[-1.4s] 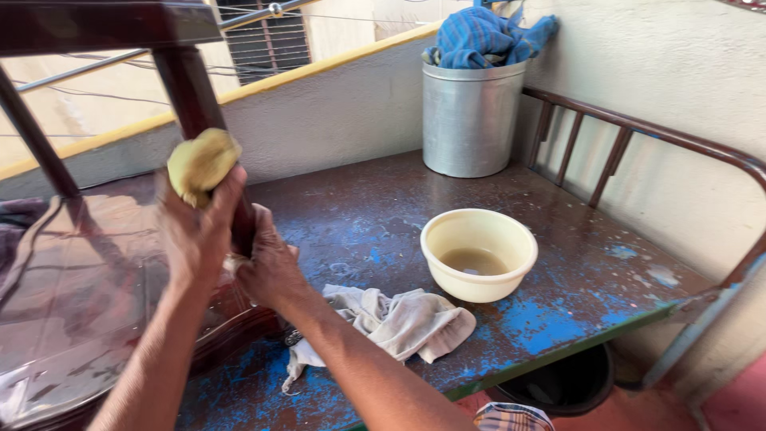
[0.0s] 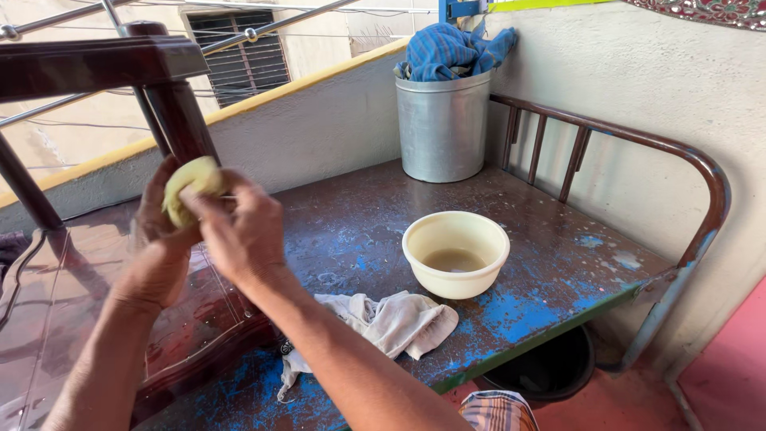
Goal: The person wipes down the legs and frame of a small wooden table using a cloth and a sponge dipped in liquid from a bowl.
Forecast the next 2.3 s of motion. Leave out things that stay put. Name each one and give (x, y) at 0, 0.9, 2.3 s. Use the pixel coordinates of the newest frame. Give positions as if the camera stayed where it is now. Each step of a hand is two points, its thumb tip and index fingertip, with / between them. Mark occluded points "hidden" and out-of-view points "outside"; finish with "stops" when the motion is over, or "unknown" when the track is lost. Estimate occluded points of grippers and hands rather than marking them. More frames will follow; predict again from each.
yellow sponge: (193, 188) (175, 112) (221, 202)
left hand: (210, 220)/(183, 161) (134, 110)/(169, 97) (130, 160)/(167, 150)
right hand: (187, 185)/(198, 173) (162, 132)/(178, 119) (205, 204)/(212, 170)

